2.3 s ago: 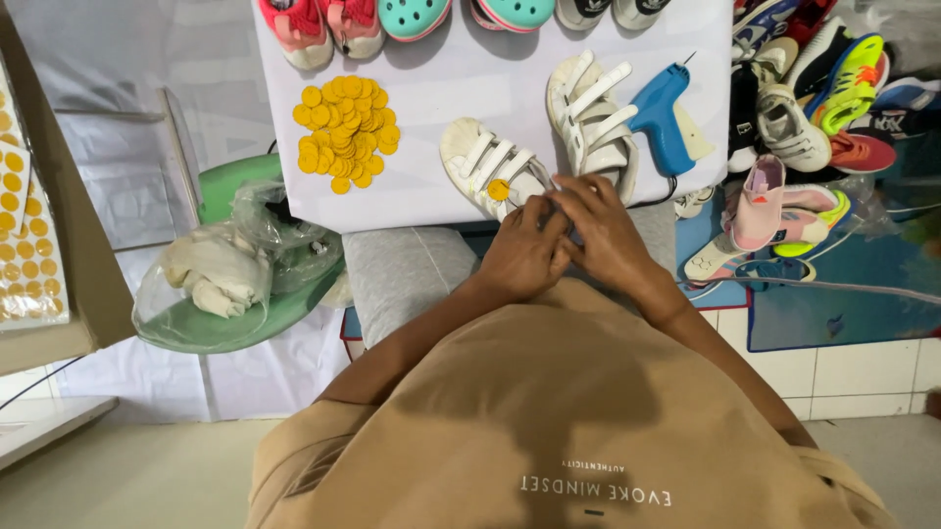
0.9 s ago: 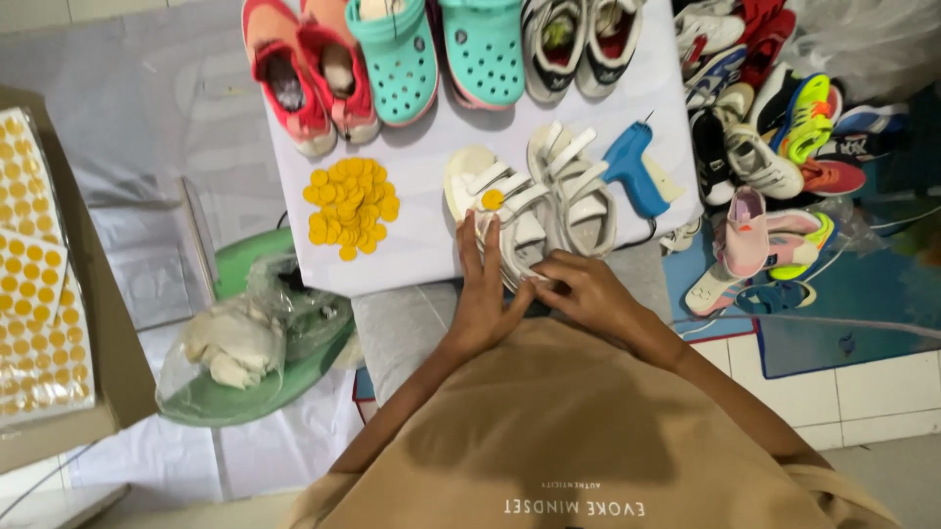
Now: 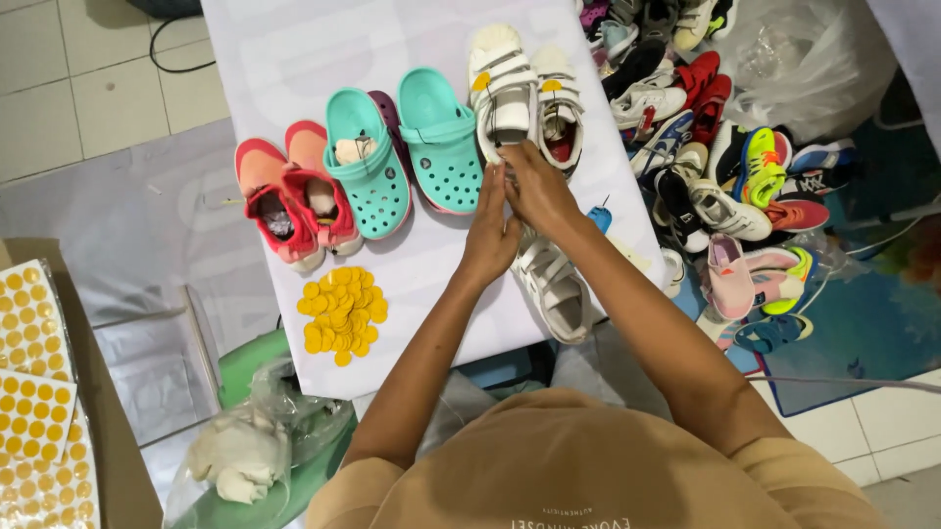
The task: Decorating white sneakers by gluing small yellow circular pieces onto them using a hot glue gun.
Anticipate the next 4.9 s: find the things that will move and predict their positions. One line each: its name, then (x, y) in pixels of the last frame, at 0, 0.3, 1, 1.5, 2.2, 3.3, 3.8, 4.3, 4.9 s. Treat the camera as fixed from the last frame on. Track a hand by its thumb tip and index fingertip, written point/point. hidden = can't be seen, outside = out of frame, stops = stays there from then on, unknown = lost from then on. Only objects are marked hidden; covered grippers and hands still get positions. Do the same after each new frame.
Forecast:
white strap sneaker with yellow tag: (504, 94) (507, 102) (496, 176) stops
white sneaker with loose velcro straps: (553, 282) (553, 282) (552, 271) (516, 274) (491, 288) (486, 305) (492, 299) (493, 293) (475, 302)
left hand: (514, 219)/(503, 161) (527, 239)/(510, 186) (518, 338)/(512, 300) (486, 344)/(474, 313) (505, 284)/(506, 263) (478, 288)/(470, 280) (484, 292)/(465, 262) (476, 307)/(481, 276) (470, 320)/(461, 285)
right hand: (506, 182)/(500, 153) (519, 191)/(515, 142) (552, 327)/(560, 297) (519, 337)/(530, 324) (495, 356)/(514, 337) (501, 331)/(516, 297) (523, 251)/(510, 254) (554, 263)/(545, 288) (519, 308)/(516, 329)

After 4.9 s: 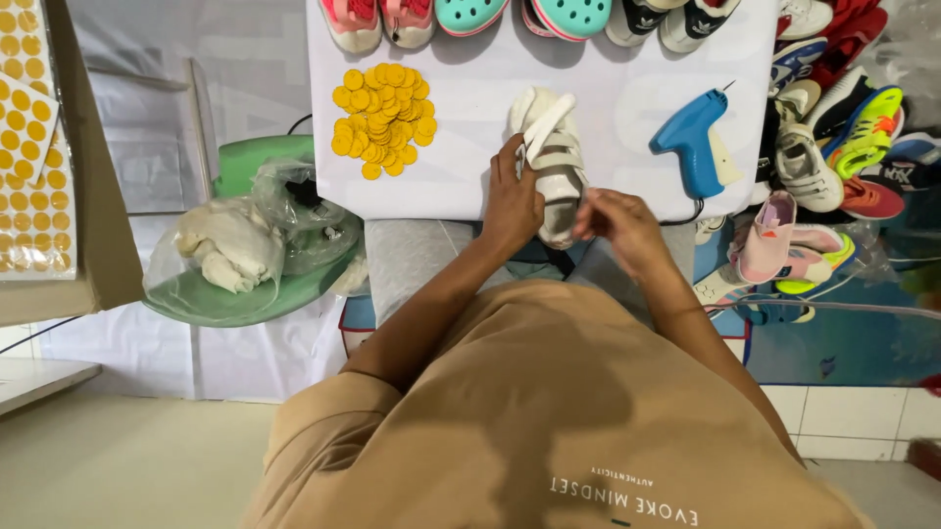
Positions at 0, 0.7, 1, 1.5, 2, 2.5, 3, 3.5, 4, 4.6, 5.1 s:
left hand: (530, 188)/(539, 144) (555, 199)/(556, 161) (549, 190)/(560, 169) (545, 193)/(559, 178) (534, 149)/(533, 126) (527, 131)/(527, 120) (519, 132)/(528, 124) (524, 133)/(530, 126) (527, 140)/(531, 126) stops
right hand: (597, 188)/(582, 211) (533, 157)/(532, 145) (567, 143)/(575, 116) (562, 121)/(555, 104) (579, 104)/(580, 92) (564, 118)/(571, 94) (544, 134)/(544, 124) (547, 133)/(548, 128) (543, 139)/(551, 125) (552, 142)/(558, 133) (555, 147)/(551, 146)

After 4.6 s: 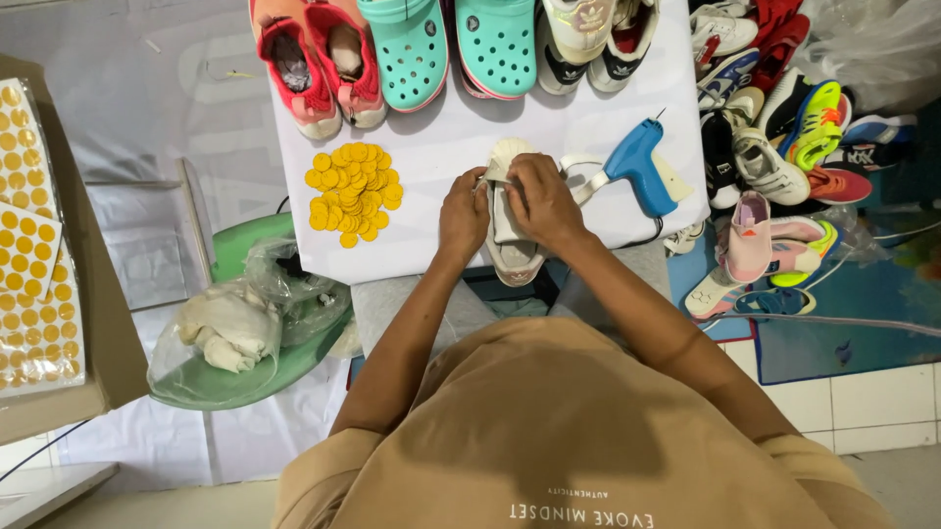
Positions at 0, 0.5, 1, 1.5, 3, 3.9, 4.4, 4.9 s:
left hand: (482, 188)/(486, 173) (482, 188)/(486, 173) (481, 188)/(484, 173) (480, 189)/(483, 171) (474, 189)/(478, 192) (451, 193)/(455, 192) (447, 192)/(451, 189) (483, 162)/(486, 172)
right hand: (506, 185)/(510, 176) (511, 188)/(507, 188) (507, 188)/(501, 185) (508, 184)/(502, 182) (503, 194)/(477, 180) (528, 188)/(521, 132) (531, 185)/(516, 139) (529, 192)/(505, 149)

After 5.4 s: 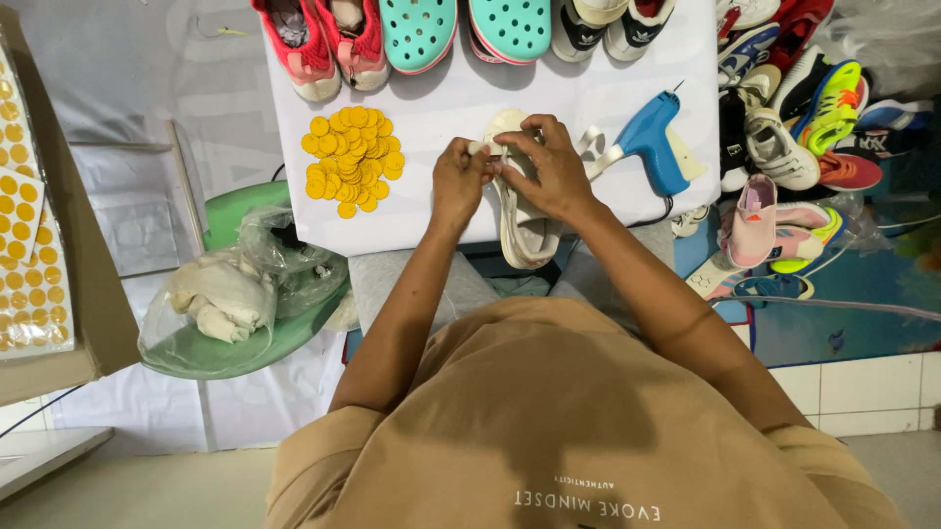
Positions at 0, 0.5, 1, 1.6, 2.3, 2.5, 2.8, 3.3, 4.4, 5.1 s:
left hand: (484, 150)/(487, 152) (465, 154)/(470, 157) (455, 158)/(456, 163) (444, 162)/(450, 163) (464, 159)/(465, 160) (454, 160)/(459, 160) (454, 163)/(456, 161) (452, 163)/(456, 162) (490, 151)/(481, 149) (504, 174)/(485, 145)
right hand: (503, 170)/(498, 141) (497, 170)/(511, 118) (513, 166)/(513, 143) (531, 161)/(544, 120) (480, 176)/(477, 148) (483, 173)/(481, 152) (488, 173)/(477, 147) (517, 142)/(507, 133) (540, 135)/(531, 129) (537, 136)/(531, 128)

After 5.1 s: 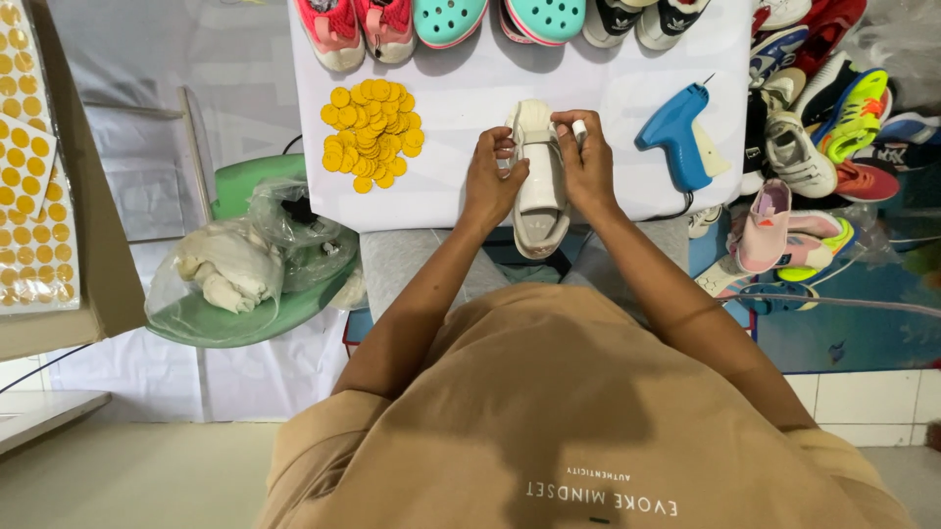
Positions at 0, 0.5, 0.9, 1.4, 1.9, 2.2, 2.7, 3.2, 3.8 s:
left hand: (525, 164)/(507, 134) (508, 164)/(503, 133) (509, 163)/(505, 129) (507, 165)/(505, 128) (511, 164)/(504, 128) (507, 162)/(503, 125) (508, 165)/(504, 127) (507, 172)/(498, 141) (501, 174)/(490, 143)
right hand: (564, 127)/(558, 118) (566, 126)/(562, 118) (566, 127)/(562, 117) (565, 128)/(562, 116) (560, 132)/(562, 115) (566, 125)/(573, 101) (563, 127)/(571, 103) (555, 121)/(555, 111) (543, 130)/(546, 123)

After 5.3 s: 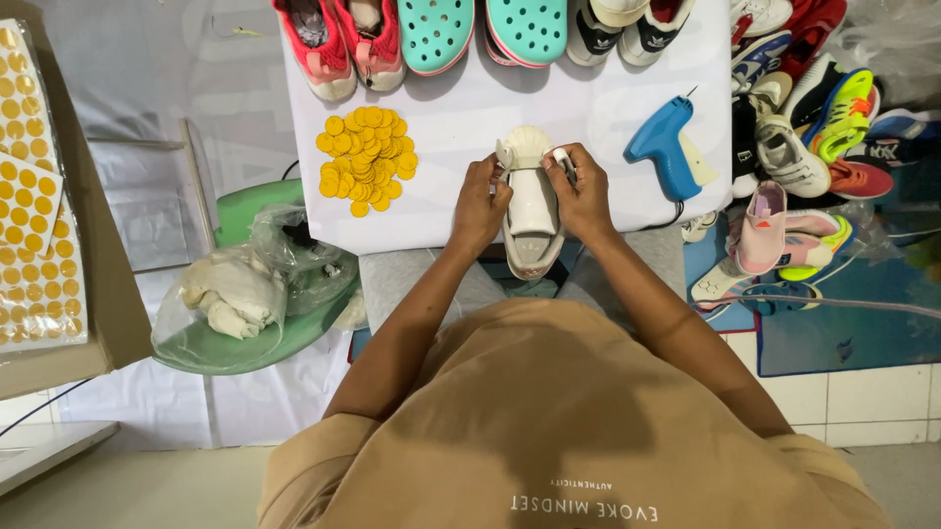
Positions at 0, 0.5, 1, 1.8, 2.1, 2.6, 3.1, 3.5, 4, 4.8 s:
right hand: (548, 160)/(546, 162) (548, 161)/(545, 164) (549, 161)/(545, 164) (555, 160)/(549, 160) (555, 160)/(549, 160) (551, 169)/(555, 162) (555, 163)/(556, 164) (469, 225)/(469, 227) (522, 171)/(521, 149) (552, 162)/(539, 149)

